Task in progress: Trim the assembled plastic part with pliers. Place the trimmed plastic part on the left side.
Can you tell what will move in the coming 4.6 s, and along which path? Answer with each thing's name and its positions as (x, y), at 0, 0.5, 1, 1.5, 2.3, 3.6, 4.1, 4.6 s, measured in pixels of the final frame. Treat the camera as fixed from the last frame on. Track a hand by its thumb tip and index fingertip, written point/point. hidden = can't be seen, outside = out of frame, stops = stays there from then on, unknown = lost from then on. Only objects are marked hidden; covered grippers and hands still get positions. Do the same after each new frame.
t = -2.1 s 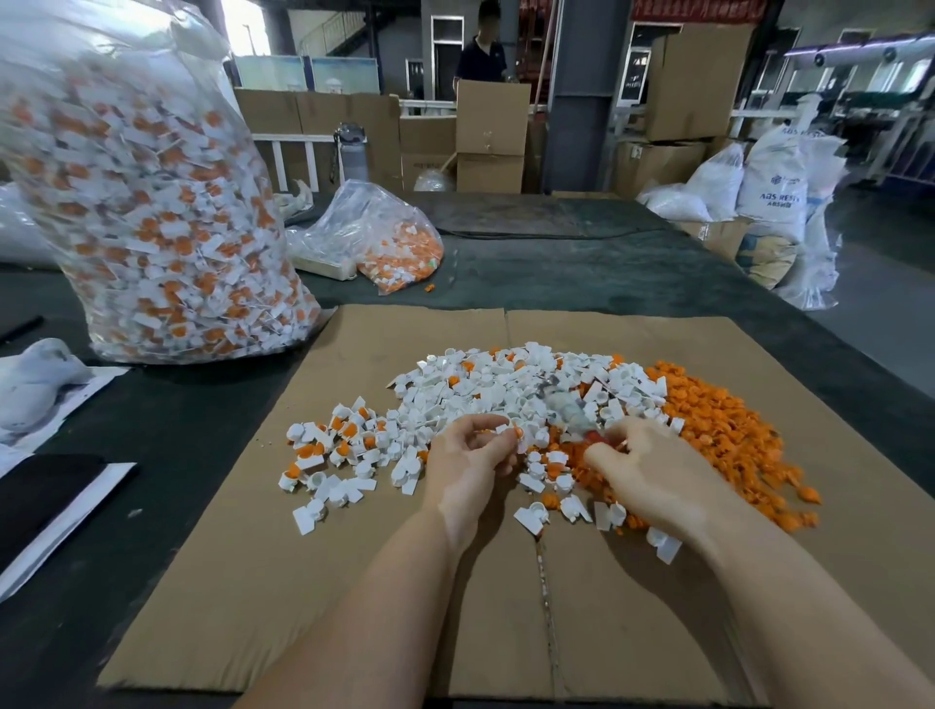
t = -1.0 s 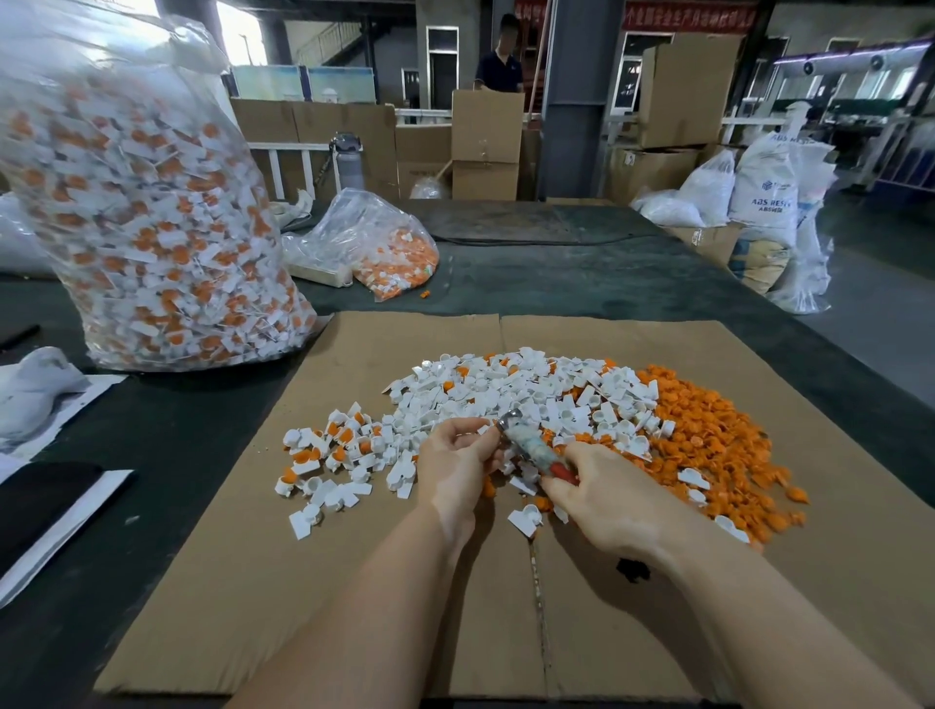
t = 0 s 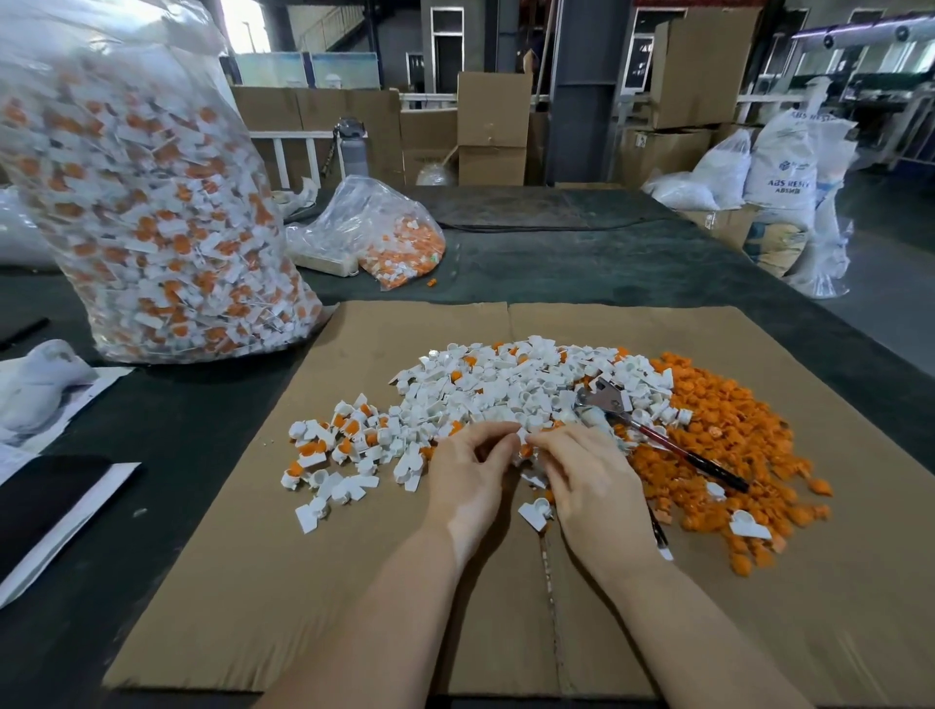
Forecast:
white and orange plastic part: (523, 440) (509, 436) (355, 415) hidden hidden hidden hidden hidden
white and orange plastic part: hidden hidden hidden hidden (505, 466) (534, 451) (528, 448) (538, 458)
small orange plastic cap: hidden hidden hidden hidden hidden (562, 447) (543, 455) (540, 457)
left hand: (516, 434)/(525, 425) (505, 427)/(514, 420) (341, 404)/(355, 393) (565, 522)/(554, 486) (523, 456)/(506, 434) (535, 443)/(542, 444) (526, 451)/(531, 438) (537, 454)/(545, 457)
right hand: (545, 456)/(533, 439) (544, 451)/(546, 457) (553, 460)/(552, 460) (567, 462)/(560, 457) (554, 480)/(566, 480) (568, 456)/(562, 434) (550, 468)/(564, 482) (549, 474)/(562, 488)

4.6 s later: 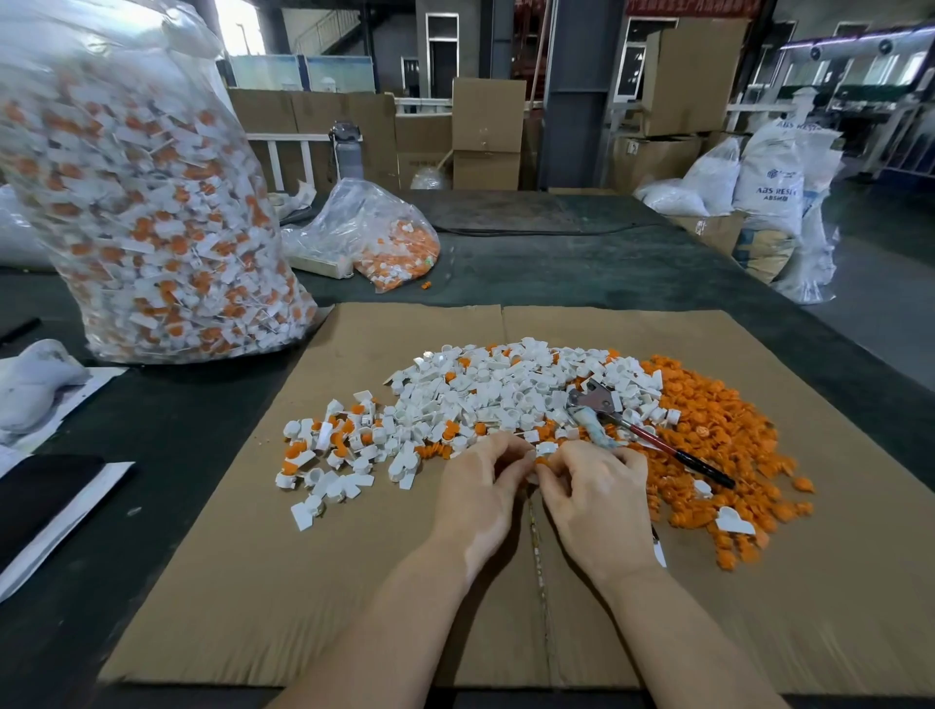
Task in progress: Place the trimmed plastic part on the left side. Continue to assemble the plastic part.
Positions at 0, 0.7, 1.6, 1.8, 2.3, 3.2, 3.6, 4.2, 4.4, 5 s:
red and black handled pliers: (619, 425) (619, 425) (619, 425) (614, 429) (600, 413) (554, 442) (553, 437) (604, 426) (620, 425) (620, 425)
white and orange plastic part: (530, 456) (522, 453) (517, 438) (518, 436) (511, 427) (499, 415) (496, 415) (501, 428) (511, 433) (526, 446)
left hand: (530, 453)/(537, 455) (517, 453)/(527, 441) (525, 437)/(522, 432) (523, 436)/(519, 429) (516, 432)/(514, 423) (503, 419)/(496, 411) (500, 416)/(492, 412) (510, 430)/(505, 400) (513, 435)/(513, 413) (531, 467)/(530, 437)
right hand: (542, 472)/(554, 485) (536, 472)/(529, 446) (598, 446)/(642, 416) (604, 467)/(640, 425) (598, 418)/(629, 423) (554, 456)/(575, 471) (542, 445)/(577, 458) (582, 431)/(619, 399) (547, 457)/(537, 436) (557, 458)/(550, 445)

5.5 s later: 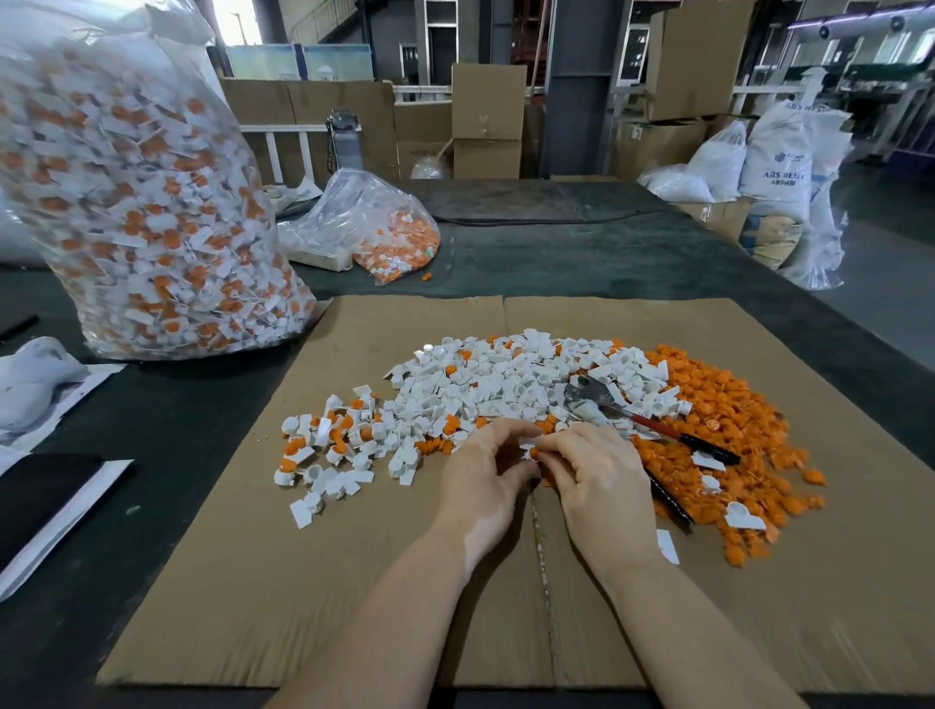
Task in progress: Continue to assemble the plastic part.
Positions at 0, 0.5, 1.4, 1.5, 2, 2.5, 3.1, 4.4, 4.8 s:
white and orange plastic part: (532, 447) (500, 429) hidden hidden hidden hidden hidden hidden hidden
left hand: (535, 460)/(543, 428) (504, 431)/(508, 412) (525, 446)/(524, 432) (536, 452)/(539, 432) (516, 443)/(530, 427) (530, 434)/(538, 429) (528, 437)/(532, 441) (524, 442)/(536, 426) (526, 442)/(535, 428)
right hand: (545, 454)/(539, 451) (545, 448)/(547, 451) (571, 461)/(561, 448) (574, 458)/(564, 447) (557, 474)/(561, 474) (562, 462)/(561, 466) (560, 447)/(563, 449) (546, 461)/(539, 434) (545, 460)/(542, 440)

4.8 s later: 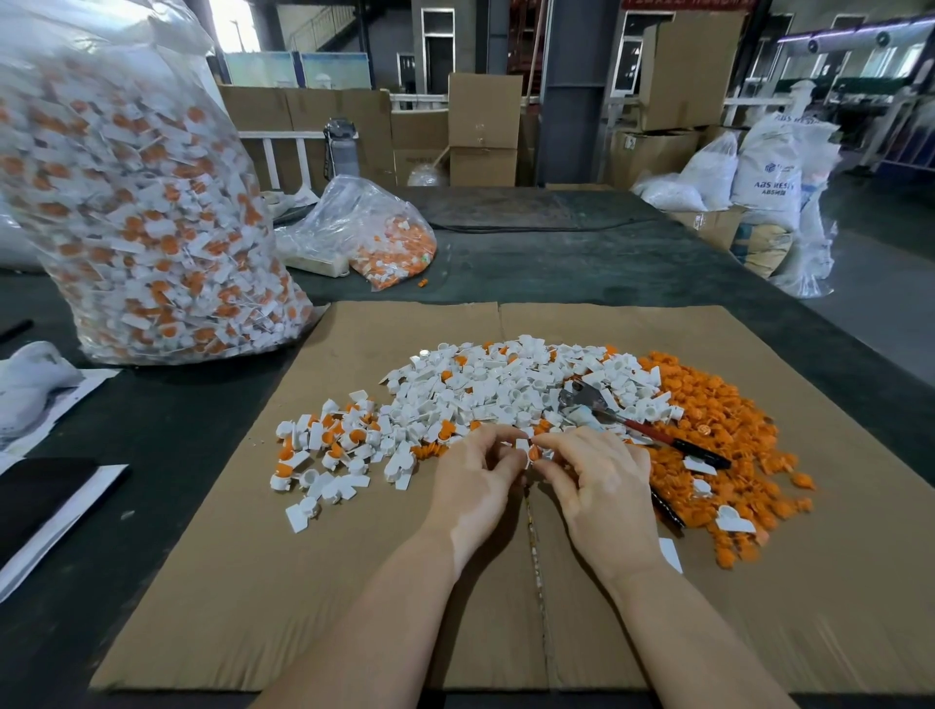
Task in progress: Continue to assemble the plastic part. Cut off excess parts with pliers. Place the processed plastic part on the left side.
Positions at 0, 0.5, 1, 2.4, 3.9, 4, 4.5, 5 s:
red and black handled pliers: (617, 424) (617, 424) (608, 413) (554, 429) (620, 424) stops
white and orange plastic part: (527, 449) (518, 434) (513, 417) (489, 407) (417, 400) (375, 397) hidden hidden
left hand: (520, 446)/(530, 433) (523, 438)/(520, 432) (517, 417)/(516, 414) (489, 409)/(487, 405) (405, 389)/(412, 373) (360, 384)/(370, 372) (459, 414)/(460, 407) (483, 444)/(490, 436)
right hand: (540, 464)/(536, 445) (568, 423)/(574, 399) (604, 422)/(639, 412) (539, 438)/(566, 451) (551, 467)/(538, 459) (551, 469)/(538, 461) (556, 472)/(540, 464) (541, 478)/(530, 465)

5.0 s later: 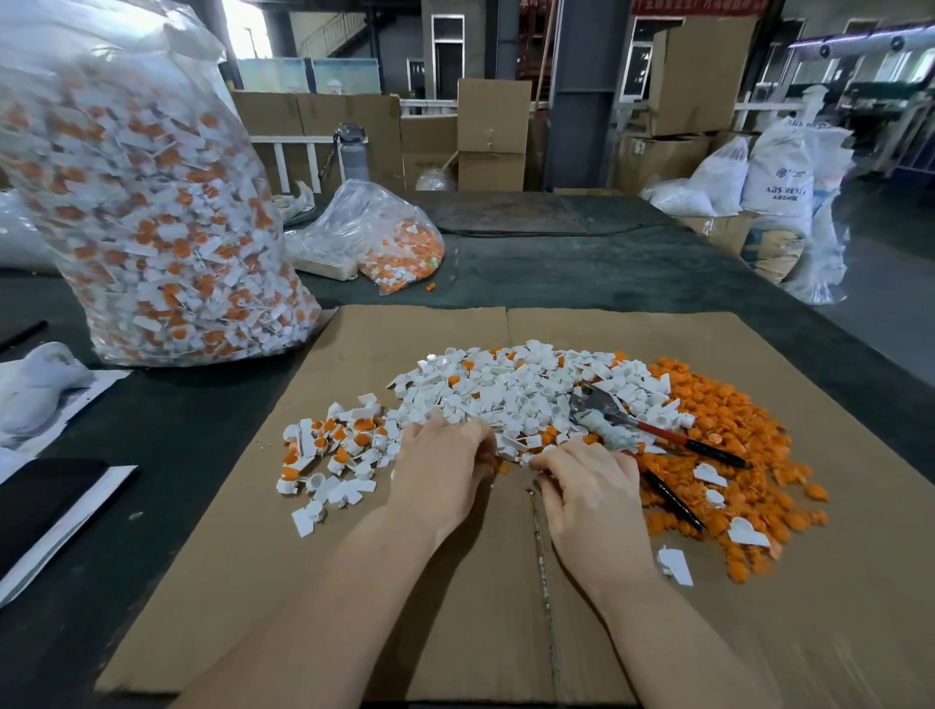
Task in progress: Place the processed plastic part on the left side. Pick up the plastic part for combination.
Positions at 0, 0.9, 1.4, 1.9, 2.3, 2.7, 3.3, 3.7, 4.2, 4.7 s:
red and black handled pliers: (628, 431) (628, 431) (628, 431) (628, 431) (628, 431) (628, 431) (628, 431) (628, 431) (622, 431) (571, 421)
white and orange plastic part: hidden (517, 443) (518, 445) (525, 454) (532, 463) (529, 457) (529, 458) (530, 453) (525, 440) (508, 409)
left hand: (490, 450)/(497, 442) (521, 430)/(518, 428) (524, 447)/(513, 430) (533, 456)/(528, 460) (534, 460)/(534, 464) (523, 453)/(533, 446) (525, 455)/(530, 455) (534, 450)/(529, 450) (532, 441)/(527, 446) (516, 413)/(512, 415)
right hand: (549, 485)/(537, 472) (556, 487)/(549, 478) (547, 462)/(555, 471) (547, 465)/(565, 479) (546, 475)/(561, 488) (540, 473)/(534, 445) (543, 473)/(539, 453) (540, 466)/(541, 441) (613, 446)/(648, 433) (572, 425)/(598, 460)

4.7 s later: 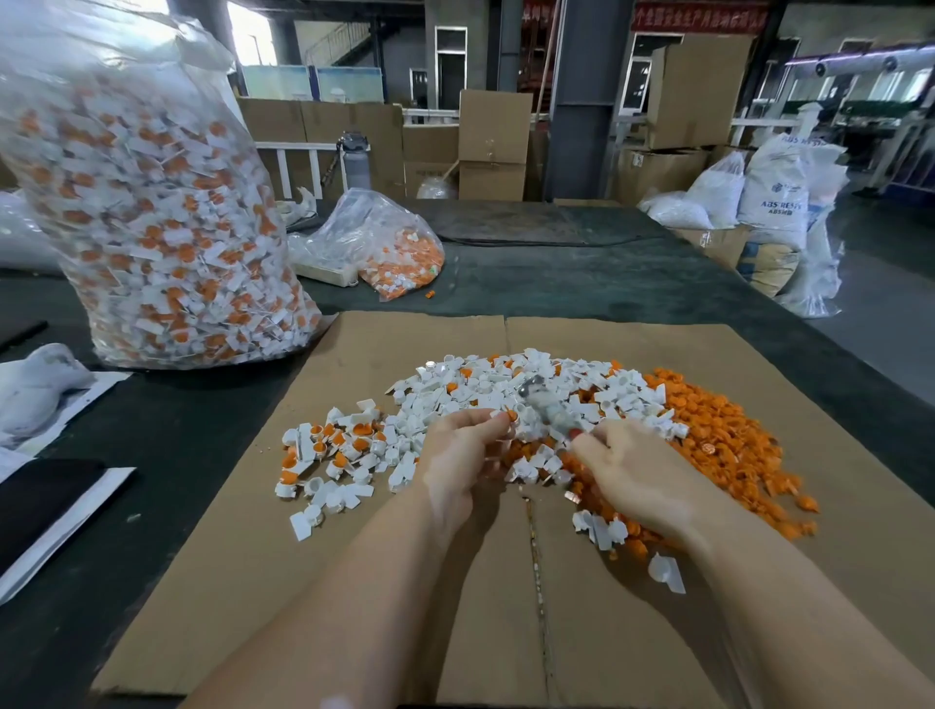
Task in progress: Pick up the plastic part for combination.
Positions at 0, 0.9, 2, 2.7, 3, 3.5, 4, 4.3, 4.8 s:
red and black handled pliers: (567, 428) (553, 453) (613, 443) (621, 441) stops
white and orange plastic part: (505, 417) (489, 411) (502, 444) (516, 466) (517, 468) (470, 439) (383, 423) hidden hidden
left hand: (513, 420)/(509, 422) (494, 414)/(490, 416) (503, 440)/(503, 436) (531, 486)/(534, 448) (528, 482)/(531, 449) (474, 434)/(473, 416) (385, 418)/(375, 397) (495, 440)/(494, 421) (516, 458)/(515, 444)
right hand: (568, 433)/(593, 467) (550, 470)/(557, 490) (581, 447)/(634, 437) (539, 469)/(534, 466) (531, 481)/(530, 469) (533, 473)/(539, 472) (551, 474)/(547, 475) (572, 479)/(564, 469) (581, 487)/(575, 467)

